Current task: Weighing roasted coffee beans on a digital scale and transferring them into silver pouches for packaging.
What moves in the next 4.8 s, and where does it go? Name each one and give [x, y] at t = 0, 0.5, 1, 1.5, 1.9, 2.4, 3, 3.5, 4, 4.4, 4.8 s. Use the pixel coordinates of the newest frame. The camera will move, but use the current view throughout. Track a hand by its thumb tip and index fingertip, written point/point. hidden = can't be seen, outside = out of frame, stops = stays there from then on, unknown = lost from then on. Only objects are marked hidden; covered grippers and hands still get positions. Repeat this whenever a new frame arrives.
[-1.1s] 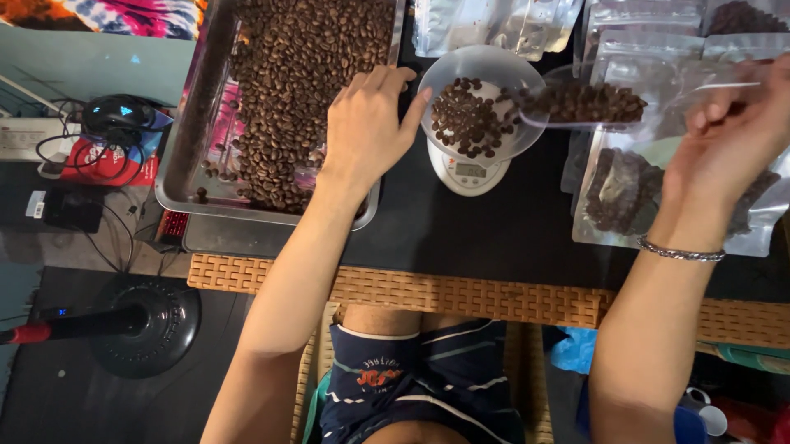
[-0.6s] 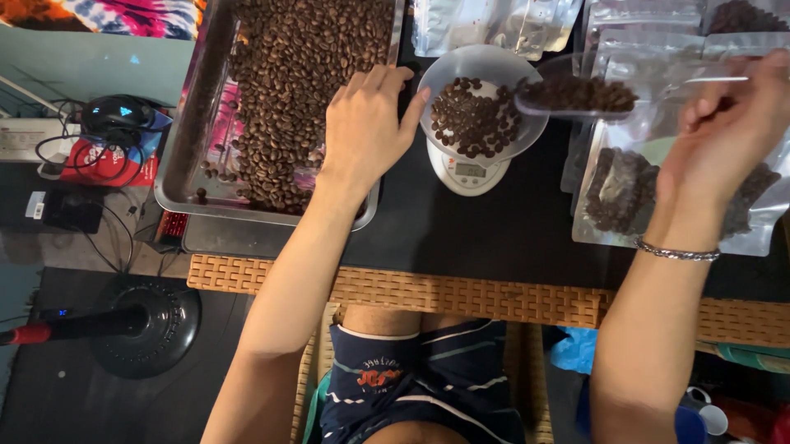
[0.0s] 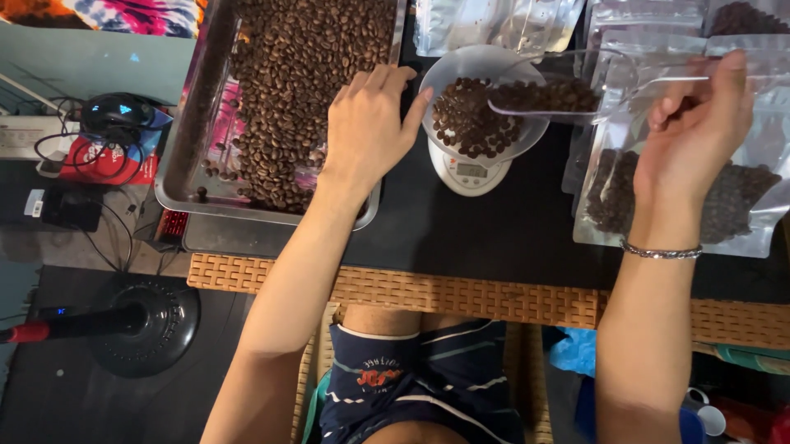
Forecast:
clear plastic scoop: [590, 86] [607, 108] [602, 99] [616, 97] [611, 102] [610, 100] [602, 93] [570, 97] [609, 89] [609, 94] [579, 89]
left hand: [427, 91]/[408, 74] [435, 94]/[426, 83] [430, 92]/[416, 80] stops
right hand: [733, 65]/[688, 77] [759, 68]/[711, 87] [753, 75]/[708, 84] [771, 73]/[738, 93] [774, 77]/[723, 84] [765, 78]/[721, 106] [757, 75]/[716, 84] [704, 69]/[672, 81] [766, 87]/[708, 109] [768, 92]/[701, 121] [723, 70]/[684, 79]

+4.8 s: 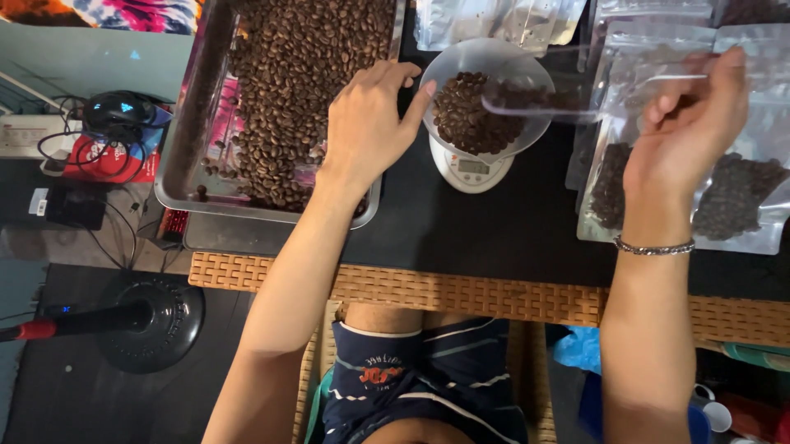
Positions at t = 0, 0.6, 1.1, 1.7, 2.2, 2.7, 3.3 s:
clear plastic scoop: [584, 83] [586, 79] [597, 81] [596, 89] [592, 82] [594, 84] [541, 50]
left hand: [429, 85]/[415, 73] [431, 87]/[419, 76] [431, 86]/[416, 73] [430, 87]/[416, 74] [430, 87]/[416, 76] [430, 86]/[416, 75] [438, 82]/[444, 48]
right hand: [734, 61]/[693, 71] [728, 58]/[690, 68] [754, 63]/[701, 95] [755, 70]/[704, 89] [747, 65]/[701, 77] [745, 65]/[702, 79] [675, 69]/[630, 76]

